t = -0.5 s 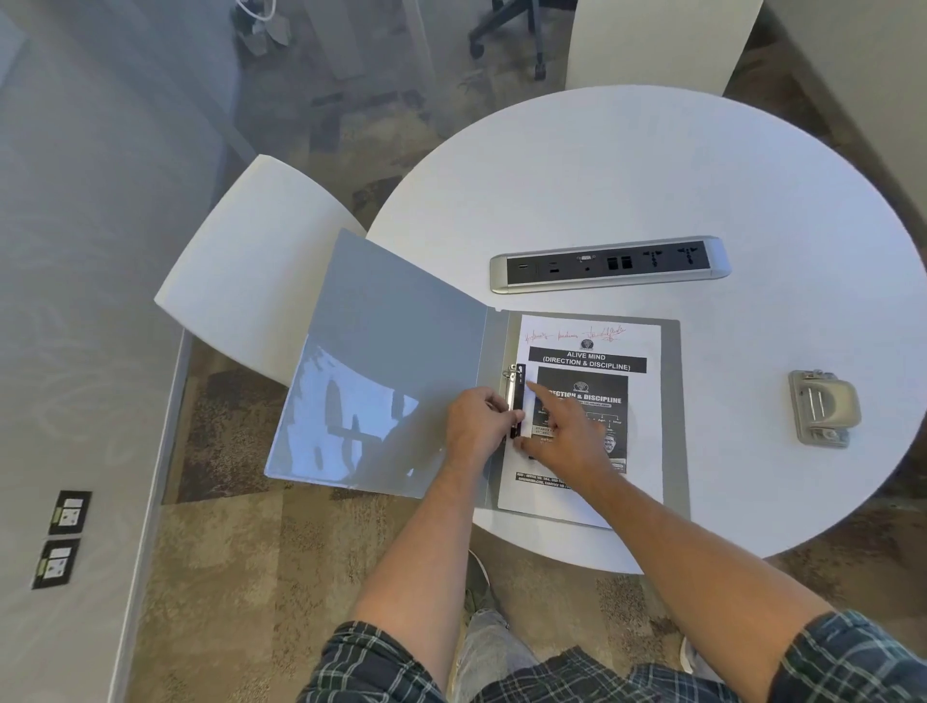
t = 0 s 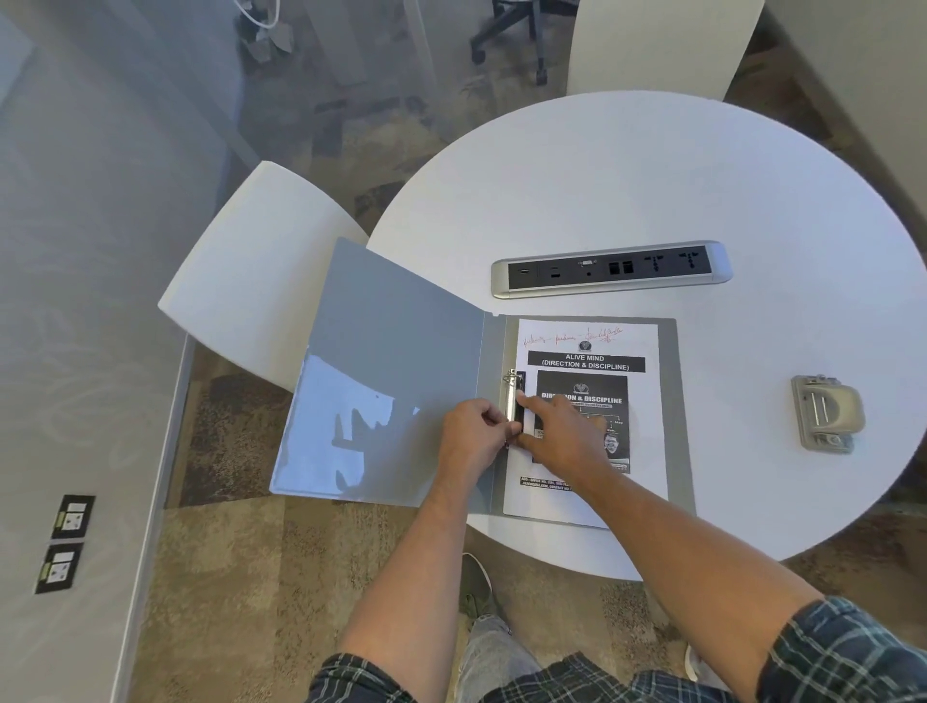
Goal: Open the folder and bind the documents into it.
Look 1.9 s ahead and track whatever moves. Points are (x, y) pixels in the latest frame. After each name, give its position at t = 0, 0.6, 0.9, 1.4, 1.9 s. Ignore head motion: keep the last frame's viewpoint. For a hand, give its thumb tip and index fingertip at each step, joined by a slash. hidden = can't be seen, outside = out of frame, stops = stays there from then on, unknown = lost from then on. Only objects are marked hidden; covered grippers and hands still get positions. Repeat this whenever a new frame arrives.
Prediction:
grey ring binder folder: (488, 401) (489, 399) (495, 407) (605, 407) (602, 420)
left hand: (519, 427)/(506, 428) (517, 424)/(506, 431) (378, 359)/(271, 337) (557, 450)/(563, 394) (583, 487)/(563, 421)
right hand: (512, 428)/(523, 389) (512, 429)/(531, 387) (518, 433)/(531, 387) (688, 354)/(630, 381) (650, 472)/(651, 420)

